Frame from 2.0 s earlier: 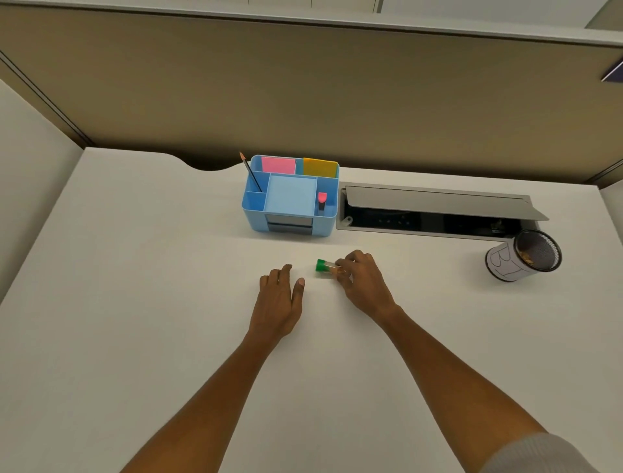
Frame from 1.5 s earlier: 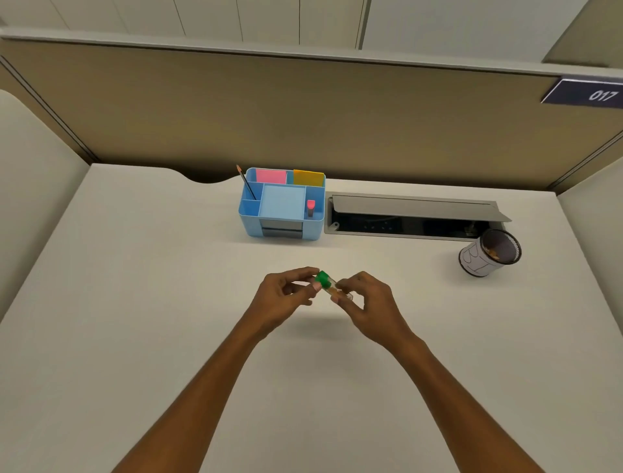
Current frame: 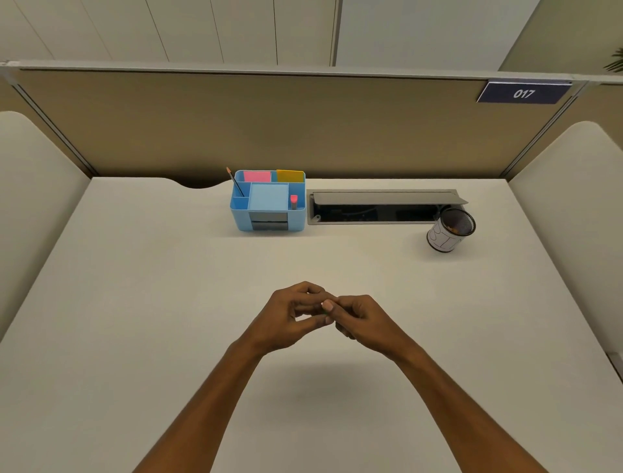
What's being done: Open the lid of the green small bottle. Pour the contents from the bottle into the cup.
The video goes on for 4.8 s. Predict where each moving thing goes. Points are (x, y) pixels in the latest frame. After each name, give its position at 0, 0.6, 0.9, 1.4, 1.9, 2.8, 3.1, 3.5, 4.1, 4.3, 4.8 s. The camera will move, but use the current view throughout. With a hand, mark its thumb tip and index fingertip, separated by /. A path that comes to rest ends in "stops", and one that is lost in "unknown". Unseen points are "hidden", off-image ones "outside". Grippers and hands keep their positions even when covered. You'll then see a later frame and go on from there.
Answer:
small clear bottle: hidden (347, 288) (358, 280) (390, 267) (411, 262) (413, 264) (422, 260) (449, 244) (472, 215) (474, 220) (470, 217)
green bottle lid: hidden (333, 279) (341, 268) (357, 258) (354, 263) stops
left hand: (331, 313)/(337, 297) (335, 285)/(338, 266) (342, 277)/(343, 258) (361, 265)/(355, 247) (359, 269)/(351, 253) (353, 270)/(340, 252) (376, 250)/(355, 236) (405, 251)/(392, 233) (402, 258)/(391, 240) stops
right hand: (326, 299)/(325, 322) (351, 294)/(343, 283) (361, 284)/(351, 272) (393, 270)/(380, 257) (413, 265)/(407, 250) (413, 269)/(410, 255) (422, 264)/(420, 250) (449, 247)/(449, 235) (474, 221)/(478, 215) (469, 220)/(482, 215) (468, 216)/(481, 204)

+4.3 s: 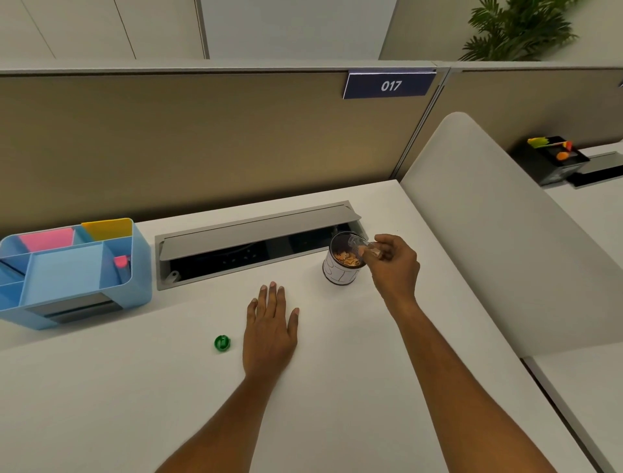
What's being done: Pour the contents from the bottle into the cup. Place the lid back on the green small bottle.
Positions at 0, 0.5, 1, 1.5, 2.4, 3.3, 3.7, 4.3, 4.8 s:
small clear bottle: (366, 249) (361, 245) (359, 245) (367, 251) (274, 288) (254, 325) (228, 341) (169, 386) (161, 414)
green bottle lid: (222, 342) (222, 342) (222, 342) (222, 342) (222, 342) (216, 346) (186, 360) (123, 402) (139, 416)
left hand: (293, 310)/(278, 286) (293, 310)/(278, 286) (293, 310)/(277, 286) (293, 311)/(278, 286) (228, 323)/(206, 293) (222, 351)/(214, 339) (194, 373)/(187, 348) (130, 409)/(124, 384) (139, 429)/(139, 397)
right hand: (360, 250)/(374, 239) (358, 245)/(370, 226) (354, 249)/(359, 230) (366, 253)/(372, 246) (285, 296)/(286, 283) (265, 335)/(265, 322) (238, 349)/(236, 333) (182, 390)/(177, 373) (175, 411)/(170, 394)

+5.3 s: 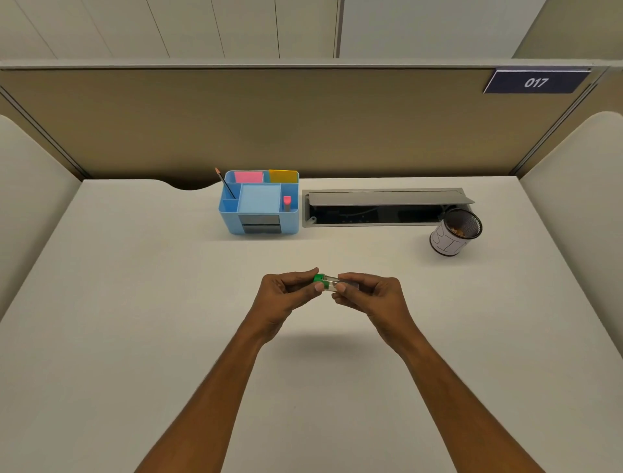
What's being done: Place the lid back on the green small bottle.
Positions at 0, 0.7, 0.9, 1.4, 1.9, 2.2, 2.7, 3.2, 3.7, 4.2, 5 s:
left hand: (320, 286)/(320, 268) (320, 290)/(322, 272) (319, 294)/(322, 279) (319, 294)/(321, 275) (312, 285)/(316, 266) (314, 292)/(317, 271) (311, 289)/(311, 269) (313, 289)/(314, 268) (320, 290)/(324, 270) (309, 279)/(312, 260) (308, 284)/(309, 265)
right hand: (341, 286)/(338, 275) (341, 283)/(330, 291) (339, 287)/(330, 292) (343, 279)/(329, 289) (328, 289)/(322, 287) (331, 283)/(320, 297) (321, 292)/(326, 290) (326, 288)/(321, 292) (335, 280)/(321, 308) (320, 286)/(324, 278) (323, 285)/(325, 273)

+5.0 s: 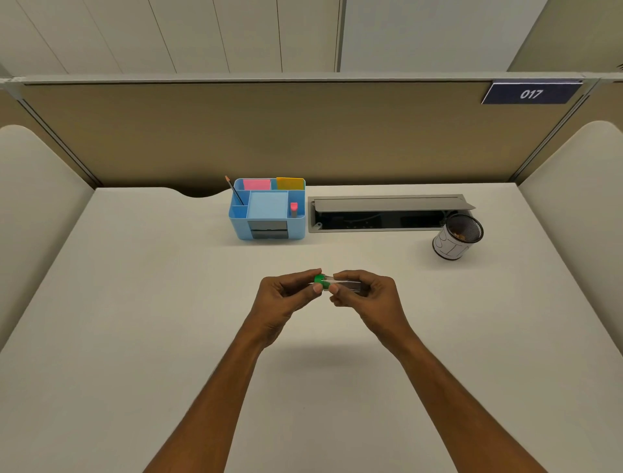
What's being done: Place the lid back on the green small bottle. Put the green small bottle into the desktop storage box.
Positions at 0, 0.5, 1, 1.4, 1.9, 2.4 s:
small clear bottle: (341, 284) (343, 284) (326, 274) (306, 259) (283, 210) (271, 206)
green bottle lid: (319, 281) (324, 279) (306, 271) (288, 256) (270, 207) (258, 207)
left hand: (319, 285)/(320, 267) (324, 283)/(325, 266) (310, 280)/(304, 263) (293, 261)/(286, 248) (261, 267)/(245, 250) (264, 272)/(251, 258)
right hand: (333, 286)/(334, 274) (333, 282)/(332, 276) (326, 282)/(328, 266) (308, 264)/(305, 250) (282, 216)/(284, 203) (270, 208)/(272, 198)

